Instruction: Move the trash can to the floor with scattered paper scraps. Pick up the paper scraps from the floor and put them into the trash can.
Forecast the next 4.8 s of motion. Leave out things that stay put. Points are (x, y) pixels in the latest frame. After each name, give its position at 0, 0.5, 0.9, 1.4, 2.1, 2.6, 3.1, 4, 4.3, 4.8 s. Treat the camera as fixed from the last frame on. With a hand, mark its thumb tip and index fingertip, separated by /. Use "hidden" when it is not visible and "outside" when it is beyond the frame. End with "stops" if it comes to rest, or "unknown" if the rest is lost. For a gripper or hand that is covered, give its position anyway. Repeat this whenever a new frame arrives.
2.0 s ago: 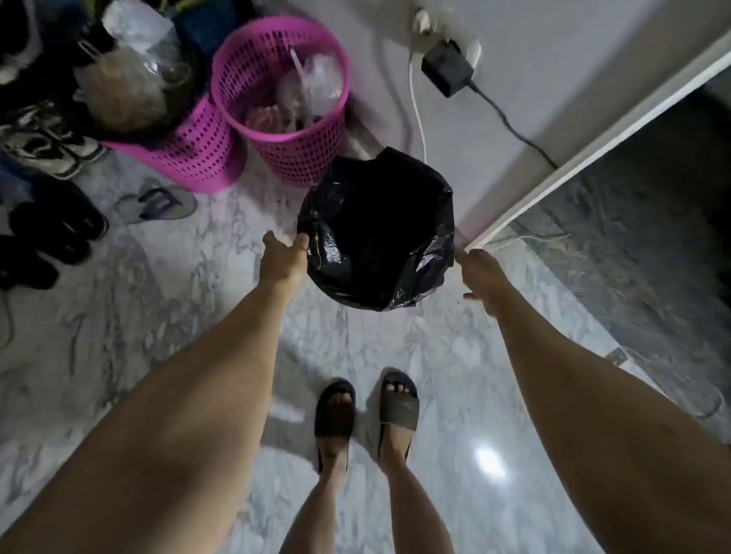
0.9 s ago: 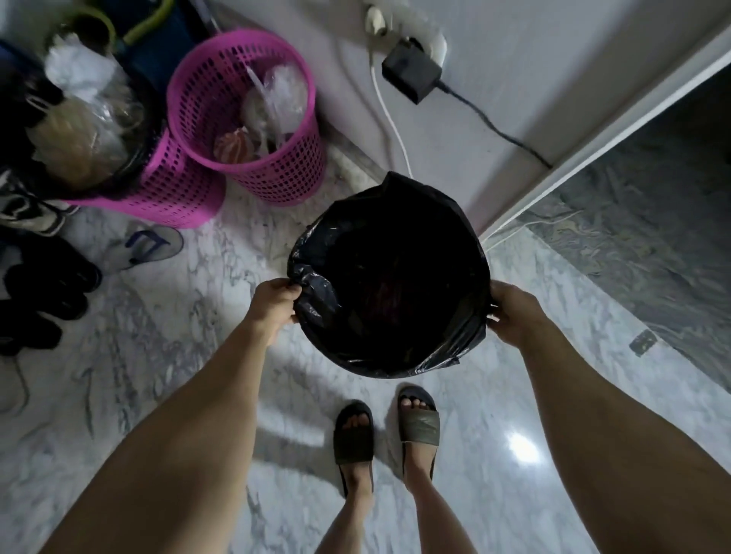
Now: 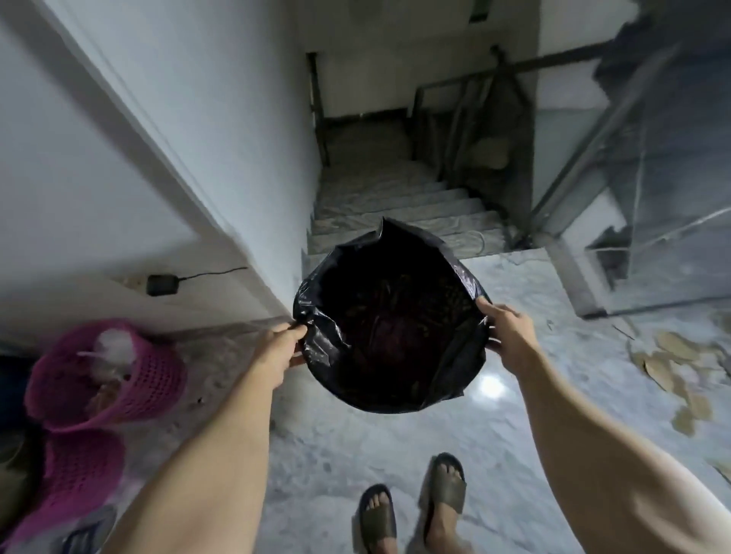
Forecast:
pink trash can with black liner: (393, 318) (721, 413) outside outside outside outside outside outside stops
left hand: (307, 329)/(309, 326) (672, 354)/(684, 355) outside outside outside outside outside outside outside outside
right hand: (476, 299)/(475, 311) outside outside outside unknown

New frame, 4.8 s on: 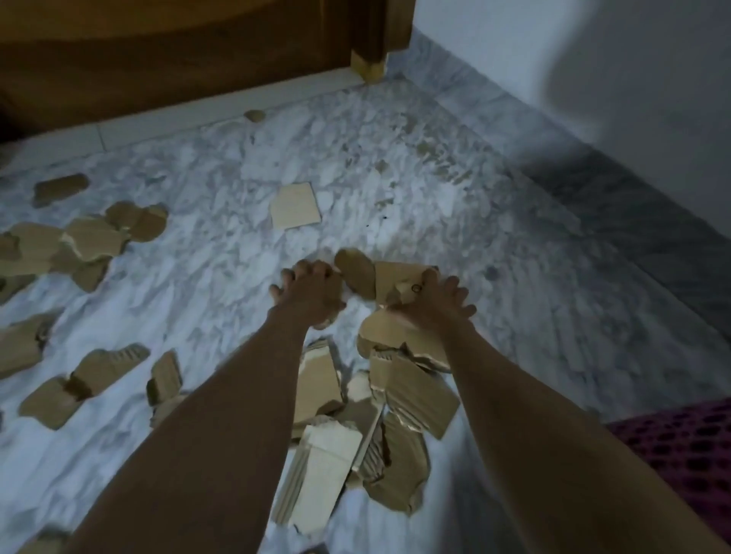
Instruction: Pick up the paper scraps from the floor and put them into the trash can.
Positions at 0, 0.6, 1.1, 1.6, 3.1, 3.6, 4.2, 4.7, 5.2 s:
bunch of brown cardboard scraps: (322, 299) (293, 353) (334, 457) (306, 453) (269, 400) (337, 466) (243, 492) (238, 503) outside
bunch of cardboard scraps with black print: (405, 287) (438, 297) (409, 361) (397, 379) (381, 285) (347, 302) (376, 485) (367, 483) (346, 396)
left hand: (348, 298)/(324, 271) (325, 300)/(315, 327) (358, 489)/(346, 401) (332, 461)/(326, 422) (293, 373)/(293, 370) (365, 476)/(343, 410) (287, 472)/(267, 423) (291, 478)/(228, 411) outside/(334, 490)
right hand: (383, 303)/(435, 270) (433, 311)/(440, 304) (403, 411)/(428, 344) (396, 429)/(401, 384) (362, 285)/(382, 275) (328, 304)/(371, 276) (377, 528)/(380, 409) (377, 515)/(384, 431) (336, 429)/(365, 343)

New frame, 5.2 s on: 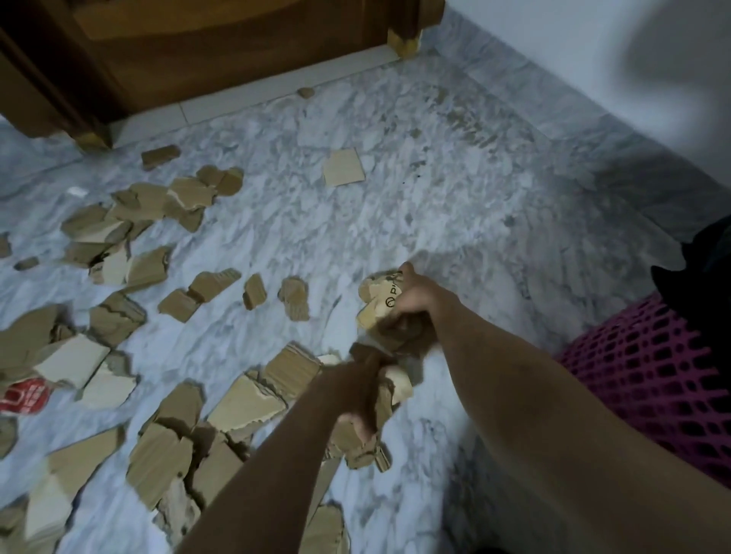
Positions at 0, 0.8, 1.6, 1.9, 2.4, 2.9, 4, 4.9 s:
bunch of brown cardboard scraps: (368, 409) (288, 402) (278, 519) (281, 508) (251, 496) (242, 448) (177, 454) (186, 457)
bunch of cardboard scraps with black print: (388, 306) (367, 400) (337, 413) (341, 436) (344, 430) (318, 409) outside (271, 425)
left hand: (368, 448)/(381, 366) (310, 385)/(278, 352) (309, 539)/(307, 479) (297, 530)/(298, 435) (279, 510)/(271, 440) (263, 439)/(225, 385) (210, 436)/(174, 414) (222, 440)/(190, 422)
right hand: (382, 324)/(403, 270) (364, 411)/(367, 343) (331, 426)/(336, 368) (340, 440)/(330, 395) (351, 433)/(340, 409) (315, 418)/(325, 369) outside/(310, 532) (271, 445)/(265, 362)

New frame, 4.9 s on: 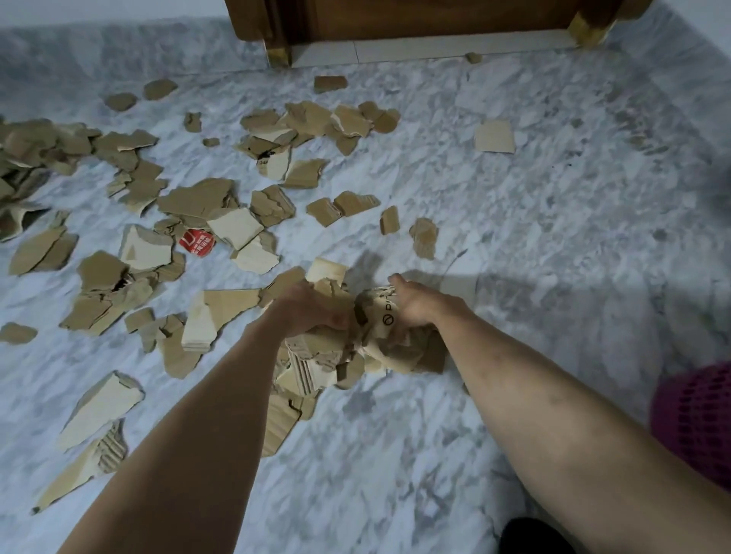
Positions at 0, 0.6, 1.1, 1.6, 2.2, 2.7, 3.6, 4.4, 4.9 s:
bunch of brown cardboard scraps: (316, 329) (317, 339) (311, 349) (401, 233) hidden outside hidden hidden hidden
bunch of cardboard scraps with black print: (394, 329) (392, 333) (396, 350) (606, 218) hidden hidden outside hidden hidden
left hand: (352, 325)/(322, 305) (344, 329)/(320, 314) (342, 333)/(317, 322) (429, 213)/(413, 202) unknown
right hand: (387, 347)/(390, 281) (387, 338)/(385, 295) (386, 358)/(391, 328) (569, 218)/(574, 211) unknown

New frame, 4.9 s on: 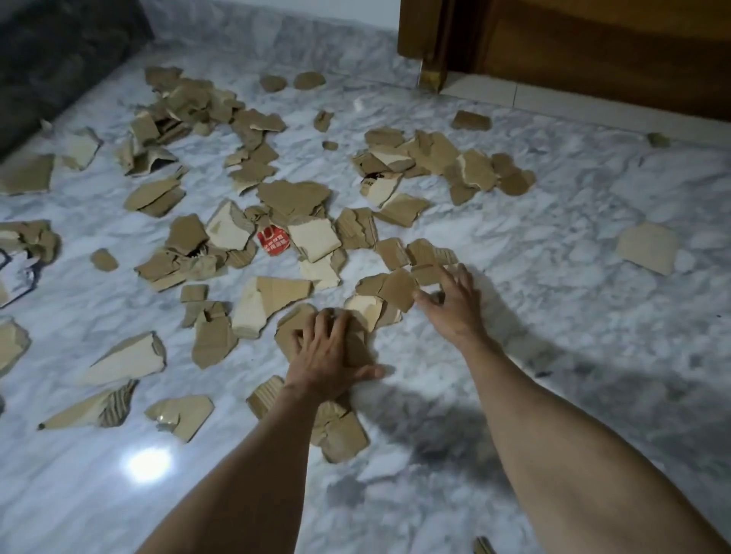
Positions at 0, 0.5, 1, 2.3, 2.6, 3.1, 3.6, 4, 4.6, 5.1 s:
bunch of brown cardboard scraps: (377, 299) (377, 299) (377, 299) (363, 312) (362, 317) (354, 308) (369, 296) (370, 294) (400, 266) (387, 280)
bunch of brown cardboard scraps: hidden hidden hidden (309, 238) (309, 238) (309, 238) (309, 238) (306, 231) (316, 279) (341, 245)
left hand: (387, 369)/(347, 309) (352, 470)/(358, 359) (370, 464)/(360, 369) (367, 323)/(336, 272) (361, 332)/(348, 301) (337, 307)/(337, 279) (339, 246)/(269, 221) (347, 233)/(284, 212) (315, 291)/(317, 274) (359, 251)/(336, 212)
right hand: (414, 287)/(435, 263) (489, 481)/(457, 433) (472, 472)/(471, 446) (377, 299)/(387, 282) (365, 298)/(374, 297) (363, 310)/(357, 291) (374, 296)/(374, 279) (377, 294)/(374, 279) (400, 271)/(417, 254) (391, 286)/(396, 268)

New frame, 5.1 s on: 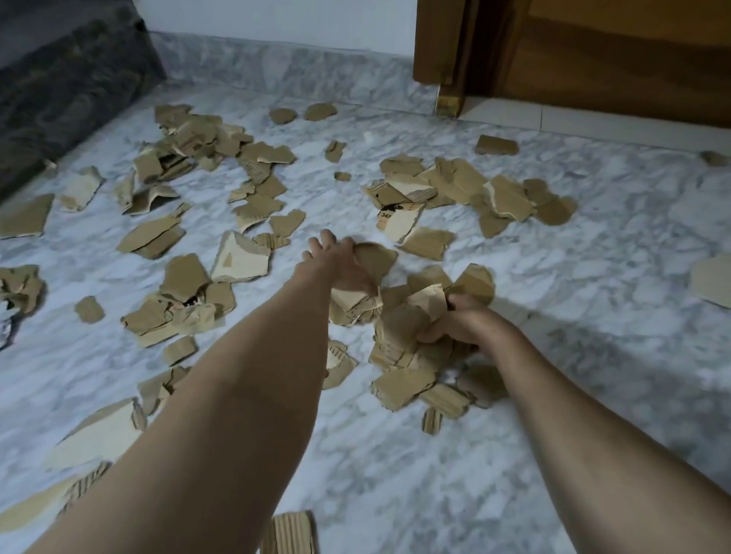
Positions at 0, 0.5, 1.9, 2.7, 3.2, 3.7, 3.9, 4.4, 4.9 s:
bunch of brown cardboard scraps: (413, 331) (413, 330) (484, 362) (449, 407) (417, 438) (427, 384) (450, 363) (446, 354) (410, 453)
bunch of brown cardboard scraps: (356, 288) (340, 312) (353, 390) (350, 444) (331, 374) (332, 369) (339, 342) (341, 338) (318, 343)
left hand: (378, 295)/(351, 249) (356, 327)/(336, 296) (382, 413)/(348, 385) (372, 455)/(334, 434) (348, 386)/(303, 349) (362, 392)/(323, 336) (358, 361)/(323, 317) (361, 364)/(336, 310) (340, 352)/(306, 327)
right hand: (418, 339)/(423, 315) (419, 338)/(418, 323) (484, 371)/(483, 341) (451, 412)/(482, 384) (413, 448)/(456, 388) (417, 398)/(457, 334) (434, 372)/(482, 327) (434, 362)/(467, 308) (395, 462)/(406, 416)

